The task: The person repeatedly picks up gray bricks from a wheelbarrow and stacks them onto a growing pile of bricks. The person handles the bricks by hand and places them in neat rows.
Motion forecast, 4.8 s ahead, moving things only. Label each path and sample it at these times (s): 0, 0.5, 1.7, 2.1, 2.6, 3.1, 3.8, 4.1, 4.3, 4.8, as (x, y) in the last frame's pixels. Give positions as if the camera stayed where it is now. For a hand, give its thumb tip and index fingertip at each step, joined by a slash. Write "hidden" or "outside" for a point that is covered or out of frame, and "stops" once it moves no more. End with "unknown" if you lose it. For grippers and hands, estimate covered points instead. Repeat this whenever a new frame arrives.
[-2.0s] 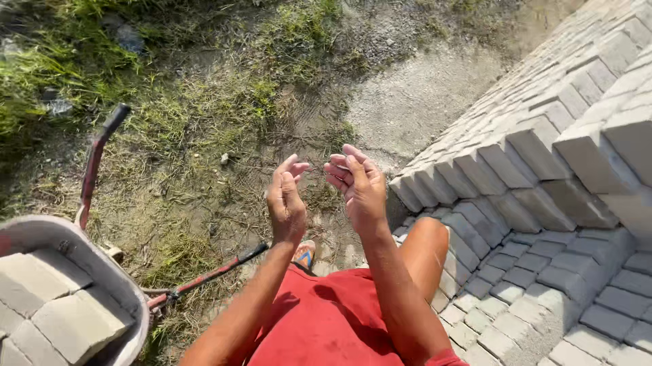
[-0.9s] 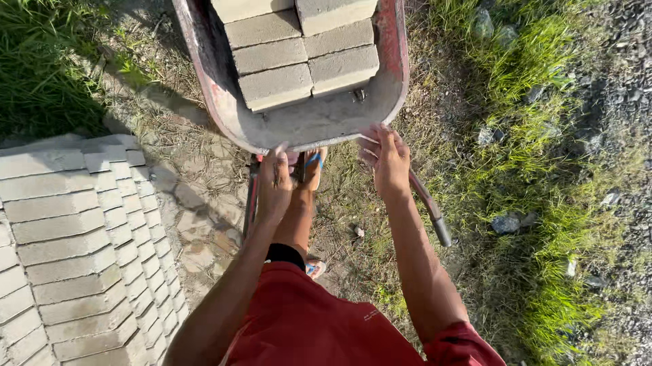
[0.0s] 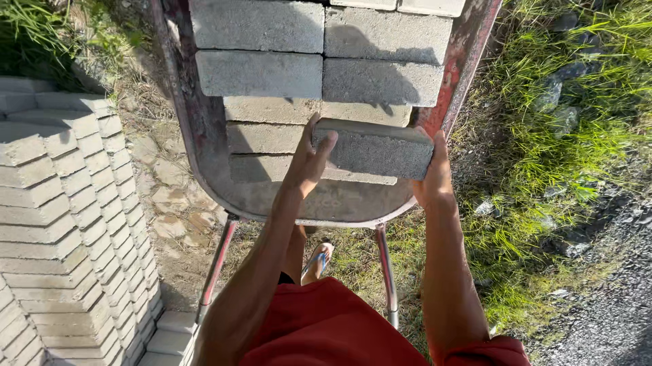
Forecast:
gray concrete brick: (373, 150) outside outside outside hidden hidden hidden hidden hidden hidden
left hand: (337, 129)/(318, 113) outside outside outside unknown
right hand: (438, 134)/(414, 128) (279, 345)/(268, 286) outside outside unknown

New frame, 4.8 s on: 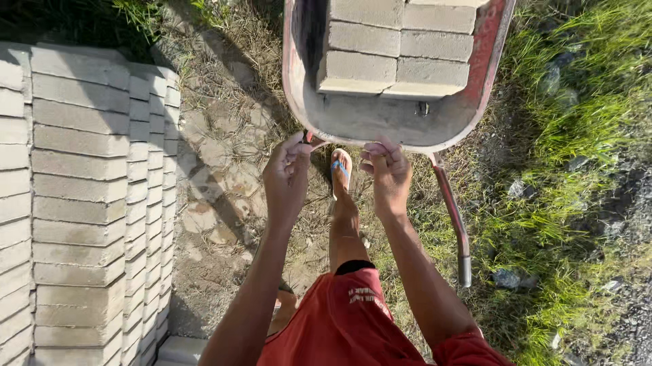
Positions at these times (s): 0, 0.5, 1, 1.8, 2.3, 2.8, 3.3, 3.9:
left hand: (307, 147)/(301, 137) outside (297, 33)/(282, 26) outside unknown
right hand: (373, 152)/(376, 136) (376, 11)/outside (346, 35)/outside outside unknown

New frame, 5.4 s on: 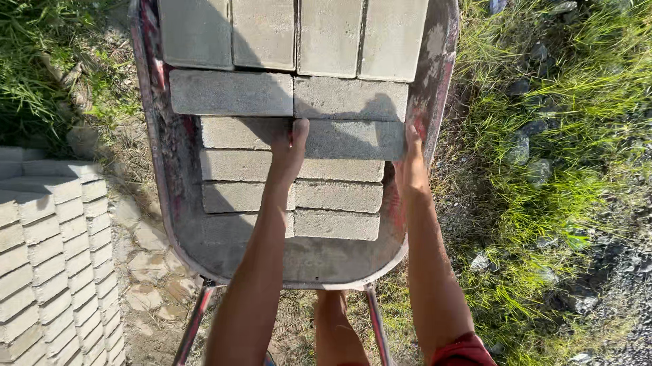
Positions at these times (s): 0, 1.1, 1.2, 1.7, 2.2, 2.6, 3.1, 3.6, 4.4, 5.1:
gray concrete brick: (352, 139) outside outside hidden hidden hidden hidden hidden hidden hidden
left hand: (307, 125)/(307, 134) outside outside unknown
right hand: (417, 129)/(408, 125) outside outside unknown

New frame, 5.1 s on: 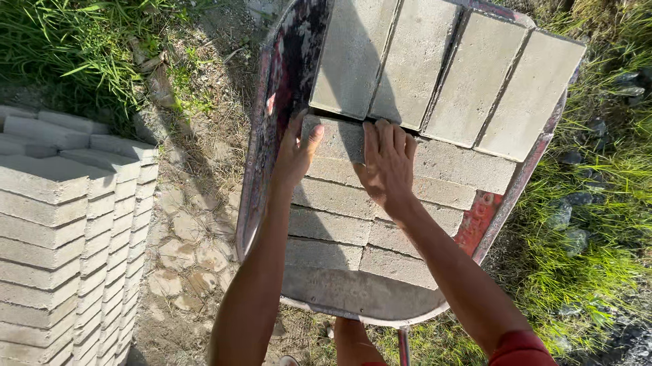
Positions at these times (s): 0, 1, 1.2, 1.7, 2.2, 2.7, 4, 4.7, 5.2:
gray concrete brick: (351, 140) outside outside hidden hidden hidden hidden hidden hidden
gray concrete brick: (464, 166) hidden hidden hidden hidden hidden hidden (446, 163) (436, 189)
left hand: (322, 125)/(308, 108) outside outside unknown
right hand: (357, 164)/(367, 126) outside outside unknown

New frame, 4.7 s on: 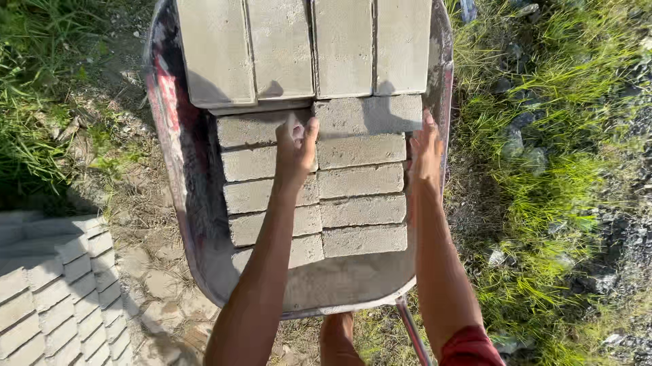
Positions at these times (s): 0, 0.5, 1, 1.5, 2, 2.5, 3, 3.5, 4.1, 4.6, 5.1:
gray concrete brick: (369, 116) (362, 140) outside hidden hidden hidden hidden hidden hidden hidden hidden
gray concrete brick: (217, 51) (217, 51) hidden hidden hidden hidden hidden hidden hidden (211, 35) (210, 56)
left hand: (320, 122)/(303, 111) (315, 129)/(292, 122) outside unknown
right hand: (437, 121)/(429, 121) (421, 128)/(418, 129) outside unknown

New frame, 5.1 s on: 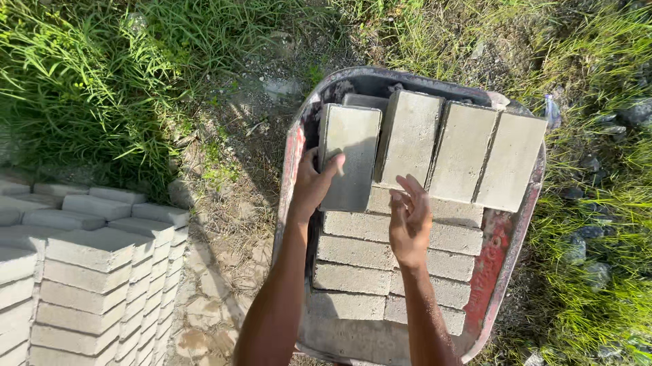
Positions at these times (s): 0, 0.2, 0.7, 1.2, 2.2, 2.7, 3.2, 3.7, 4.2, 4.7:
gray concrete brick: (347, 158) (305, 234) outside outside hidden outside hidden hidden hidden hidden
gray concrete brick: (411, 140) (411, 140) hidden hidden hidden hidden hidden hidden hidden (398, 145)
left hand: (344, 152)/(327, 149) (294, 234)/(289, 220) outside unknown
right hand: (401, 196)/(411, 171) (314, 254)/(331, 214) outside unknown

